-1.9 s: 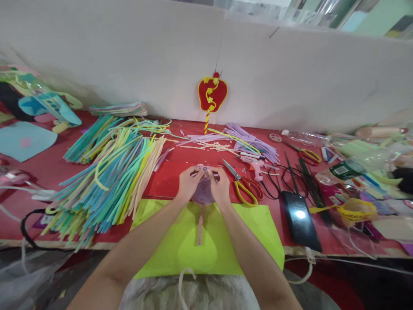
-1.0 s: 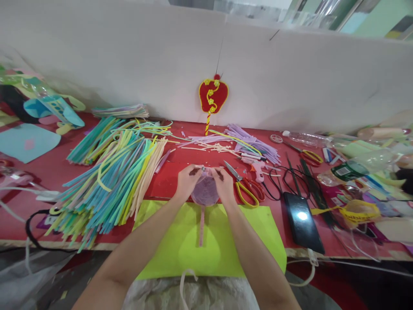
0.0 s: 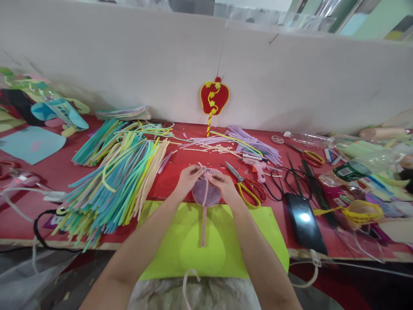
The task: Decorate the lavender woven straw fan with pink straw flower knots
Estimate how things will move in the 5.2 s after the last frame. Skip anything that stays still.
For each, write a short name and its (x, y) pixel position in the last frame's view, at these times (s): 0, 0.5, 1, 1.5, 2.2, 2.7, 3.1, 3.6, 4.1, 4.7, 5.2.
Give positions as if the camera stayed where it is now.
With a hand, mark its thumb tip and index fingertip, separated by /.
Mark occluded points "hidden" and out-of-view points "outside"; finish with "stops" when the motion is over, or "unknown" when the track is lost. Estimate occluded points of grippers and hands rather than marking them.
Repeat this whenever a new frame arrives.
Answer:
thin pink straw strand: (206, 173) (205, 172) (207, 174) (206, 175) (210, 176) (211, 175) stops
left hand: (204, 169)/(203, 173) (201, 169)/(203, 174) (204, 177)/(205, 178) (203, 178)/(205, 179) (209, 177)/(210, 182) (210, 176)/(212, 178) (212, 178)/(214, 179) (212, 180)/(213, 180) (209, 179)/(212, 181) (212, 181)/(213, 183) (213, 181)/(213, 186)
right hand: (208, 178)/(205, 177) (207, 176)/(206, 178) (208, 178)/(207, 180) (207, 179)/(206, 180) (213, 179)/(213, 180) (218, 179)/(214, 176) (220, 179)/(215, 177) (219, 178)/(216, 177) (216, 180)/(214, 178) stops

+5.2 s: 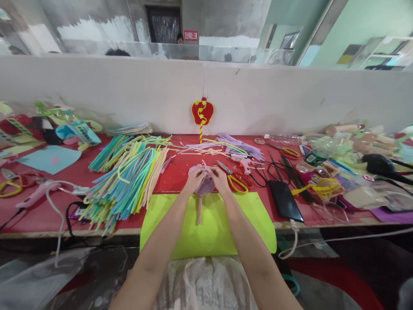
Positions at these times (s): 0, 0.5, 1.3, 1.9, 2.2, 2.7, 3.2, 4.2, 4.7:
left hand: (206, 172)/(207, 177) (189, 164)/(191, 168) (202, 170)/(202, 175) (205, 173)/(206, 174) (205, 174)/(206, 176) (206, 174)/(205, 174) (204, 172)/(204, 170) (199, 169)/(200, 169) (201, 169)/(201, 170)

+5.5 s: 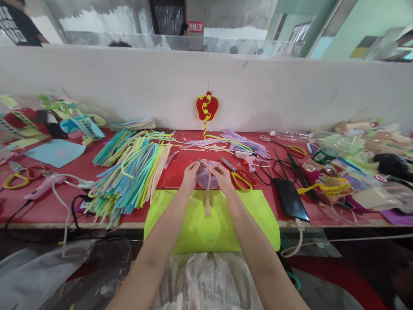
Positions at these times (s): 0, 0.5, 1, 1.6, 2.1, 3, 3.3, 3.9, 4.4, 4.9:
left hand: (201, 161)/(202, 163) (202, 163)/(203, 164) (205, 163)/(204, 167) (208, 167)/(208, 168) (211, 170)/(208, 175) (208, 166)/(207, 167) (206, 165)/(206, 166) (206, 165)/(206, 170) stops
right hand: (210, 169)/(211, 171) (214, 167)/(215, 169) (214, 169)/(217, 172) (218, 166)/(220, 170) (214, 171)/(215, 173) (213, 168)/(216, 172) (215, 167)/(217, 169) stops

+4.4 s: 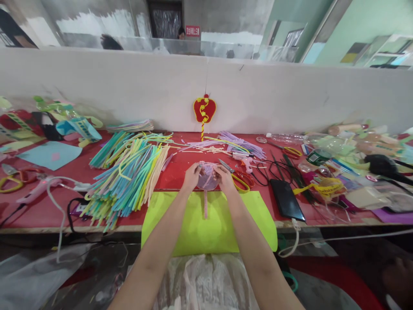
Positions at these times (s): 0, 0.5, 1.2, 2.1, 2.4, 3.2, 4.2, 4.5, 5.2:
left hand: (202, 166)/(203, 171) (204, 165)/(204, 172) (208, 168)/(208, 166) (207, 169)/(206, 168) (209, 171)/(208, 169) (200, 167)/(200, 170) (206, 170)/(204, 169) stops
right hand: (214, 168)/(215, 170) (214, 167)/(215, 170) (217, 166)/(218, 164) (214, 166)/(211, 167) (212, 168)/(211, 168) (222, 167)/(221, 166) (220, 165)/(220, 162) stops

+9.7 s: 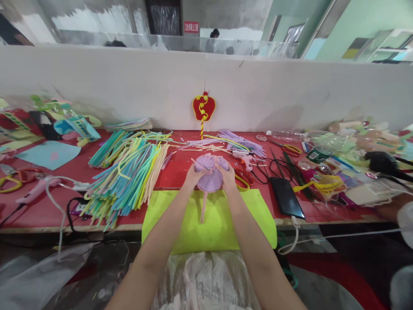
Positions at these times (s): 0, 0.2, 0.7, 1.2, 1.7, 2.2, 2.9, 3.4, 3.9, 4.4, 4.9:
left hand: (209, 170)/(203, 165) (209, 171)/(204, 166) (208, 171)/(203, 166) (210, 170)/(204, 163) (205, 169)/(203, 167) (202, 166)/(200, 167) (200, 165)/(198, 166) (201, 166)/(198, 167) (202, 166)/(198, 167) (204, 168)/(201, 169) (201, 166)/(198, 167)

